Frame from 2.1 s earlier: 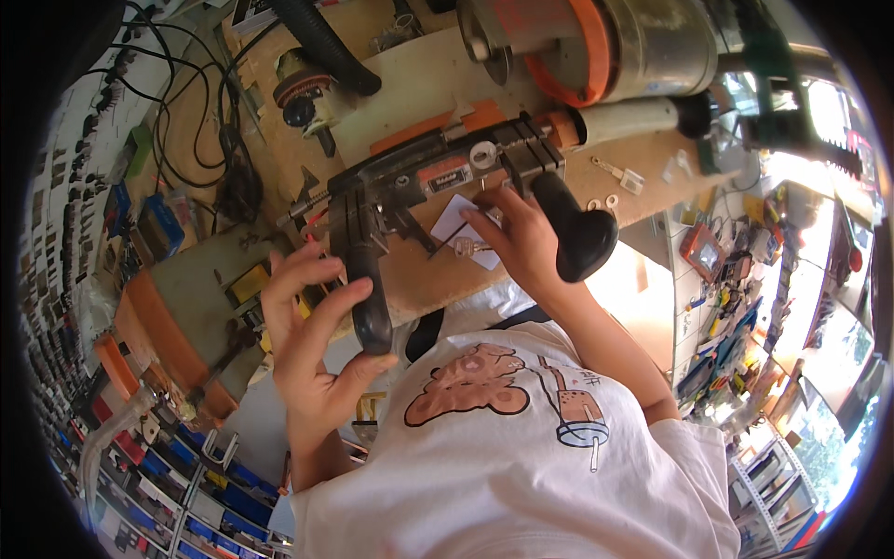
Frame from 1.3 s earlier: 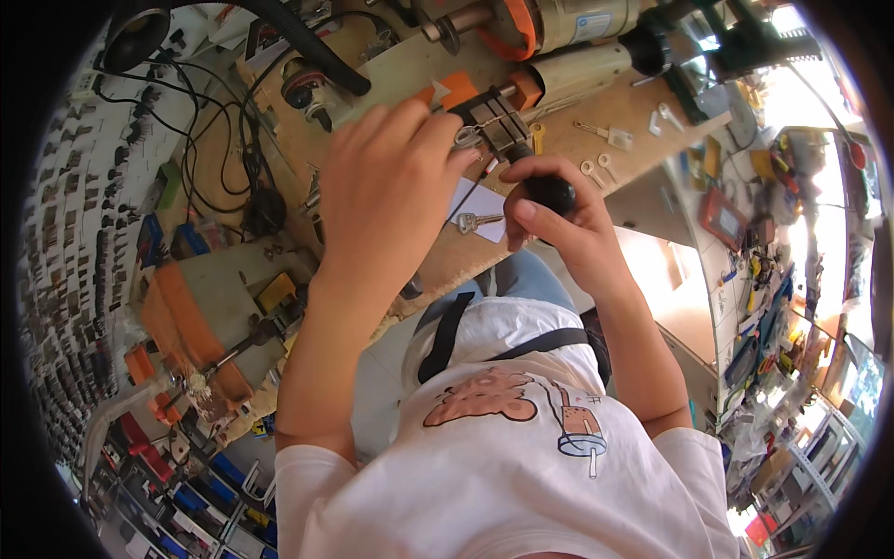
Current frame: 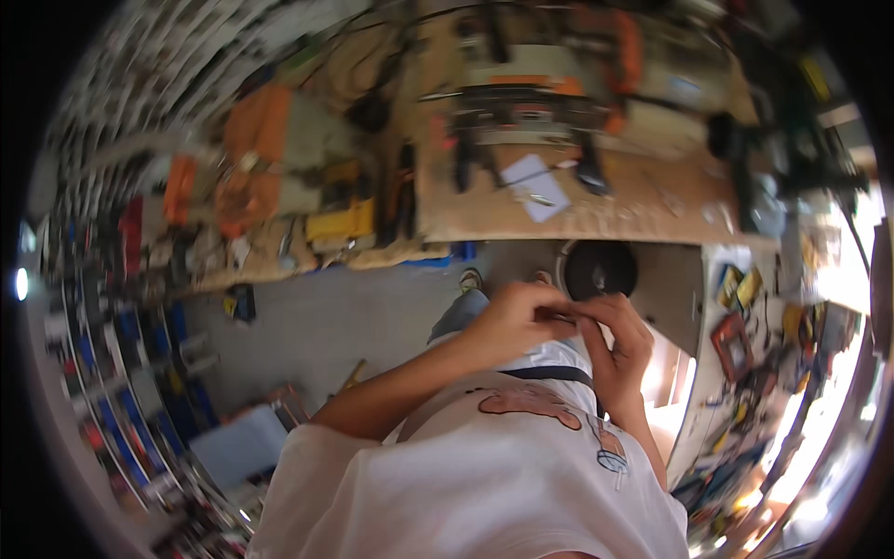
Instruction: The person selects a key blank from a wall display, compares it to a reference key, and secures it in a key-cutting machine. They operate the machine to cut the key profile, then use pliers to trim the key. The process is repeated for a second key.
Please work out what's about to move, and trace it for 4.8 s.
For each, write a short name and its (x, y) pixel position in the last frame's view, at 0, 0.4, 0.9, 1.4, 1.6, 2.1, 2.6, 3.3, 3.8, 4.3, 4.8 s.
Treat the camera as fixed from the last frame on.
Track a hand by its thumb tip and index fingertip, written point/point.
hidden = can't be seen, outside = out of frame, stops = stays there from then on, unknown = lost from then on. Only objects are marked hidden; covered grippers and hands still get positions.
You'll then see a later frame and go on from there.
small metal key blank: (559, 313) (351, 319) (268, 314) (309, 318) (359, 349) (501, 385) (556, 384) (558, 375) (515, 350) (513, 385) (517, 395)
orange and black pliers: (407, 189) (407, 189) (426, 213) (365, 339) (395, 374) (521, 408) (562, 407) (560, 403) (522, 386) (568, 377) (575, 386)
left hand: (559, 329)/(562, 314) (358, 338)/(369, 330) (267, 331)/(276, 319) (301, 322)/(314, 327) (348, 346)/(356, 354) (490, 391)/(503, 384) (548, 392)/(552, 389) (550, 381)/(551, 382) (511, 352)/(512, 359) (505, 378)/(511, 381) (505, 399)/(510, 395)
right hand: (571, 317)/(568, 305) (406, 294)/(408, 270) (419, 225)/(434, 203) (371, 389)/(381, 394) (390, 426)/(396, 418) (501, 464)/(490, 454) (529, 467)/(519, 457) (527, 454)/(539, 432) (503, 427)/(504, 418) (520, 405)/(538, 381) (519, 409)/(543, 383)

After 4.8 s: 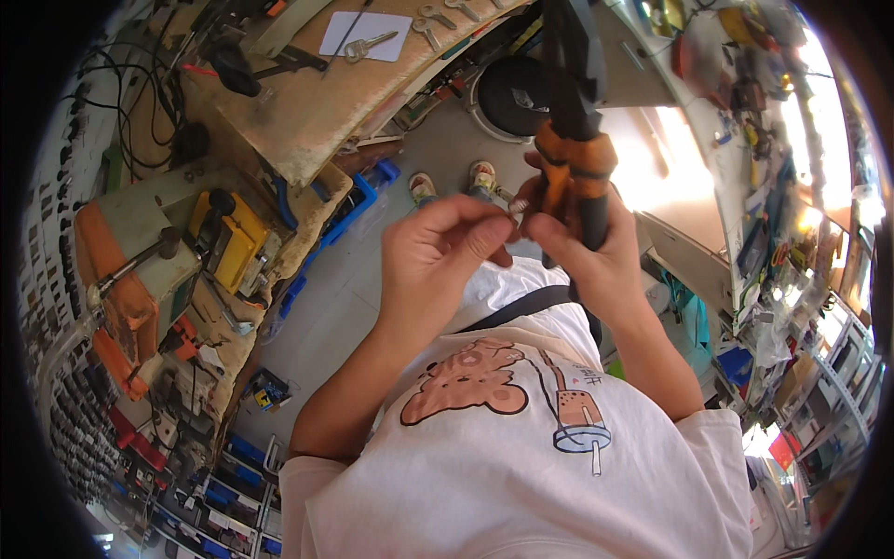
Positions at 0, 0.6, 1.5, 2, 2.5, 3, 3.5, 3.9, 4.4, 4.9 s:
small metal key blank: (514, 211) (481, 161) (479, 164) (478, 166) (416, 182) (304, 241) (255, 256) (269, 263) hidden hidden
orange and black pliers: (574, 140) (535, 207) (531, 214) (529, 215) (503, 198) (359, 171) (278, 77) (273, 83) (286, 73) (238, 102)
left hand: (503, 225)/(505, 216) (473, 182)/(473, 178) unknown
right hand: (531, 227)/(533, 174) (549, 296)/(530, 247) (538, 295)/(535, 264) (533, 306)/(519, 252) (522, 271)/(500, 242) (419, 240)/(404, 153) (330, 106)/(310, 48) (308, 220)/(298, 205) (315, 127)/(315, 77) (265, 130)/(271, 103)

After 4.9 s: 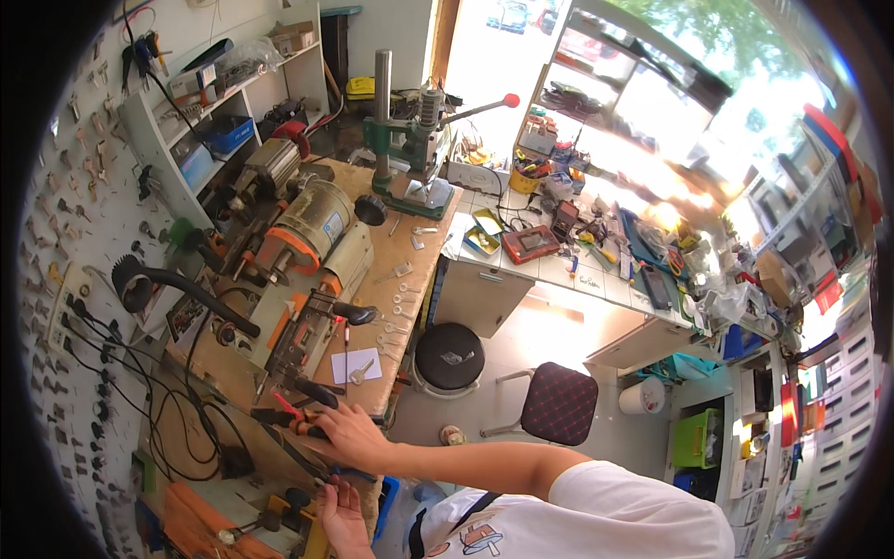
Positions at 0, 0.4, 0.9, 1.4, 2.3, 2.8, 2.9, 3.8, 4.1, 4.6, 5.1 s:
small metal key blank: hidden hidden hidden (261, 394) (278, 391) (291, 389) (285, 388) hidden hidden (324, 434) (318, 441)
orange and black pliers: (296, 422) (244, 396) (242, 371) (232, 383) stops
left hand: (324, 487)/(325, 479) (274, 469)/(278, 449) (247, 423)/(253, 403) (261, 393)/(257, 392) (317, 428)/(307, 414) (295, 400)/(290, 393) (290, 399)/(286, 392) (313, 391)/(303, 382) (303, 401)/(298, 398) (332, 437)/(326, 435) (327, 442)/(322, 443)
right hand: (321, 438)/(317, 421) (254, 420)/(262, 403) (249, 397)/(250, 379) (343, 398)/(340, 380) (326, 387)/(332, 385) (338, 381)/(340, 371) (338, 382)/(340, 372) (335, 398)/(330, 374) (348, 397)/(348, 387) (344, 401)/(356, 393) (339, 394)/(355, 385)

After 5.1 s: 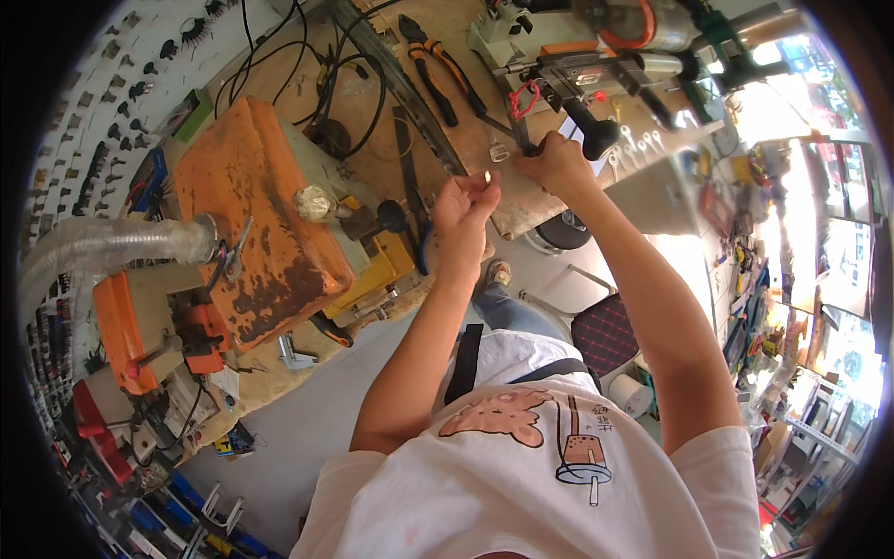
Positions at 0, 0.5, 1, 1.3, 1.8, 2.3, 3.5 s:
small metal key blank: (486, 177) hidden hidden hidden (498, 212) (496, 216) (501, 218)
flat metal file: (522, 136) (518, 142) (520, 155) (519, 214) (554, 216) (541, 223) (508, 215)
left hand: (497, 186)/(487, 182) (528, 102)/(523, 98) (540, 118)/(530, 113) (547, 121)/(541, 115) (503, 217)/(499, 219) (491, 224)/(489, 233) (501, 224)/(496, 242)
right hand: (526, 154)/(546, 161) (522, 152)/(520, 156) (518, 156)/(521, 159) (530, 217)/(526, 221) (561, 238)/(560, 235) (553, 236)/(553, 229) (516, 228)/(519, 218)

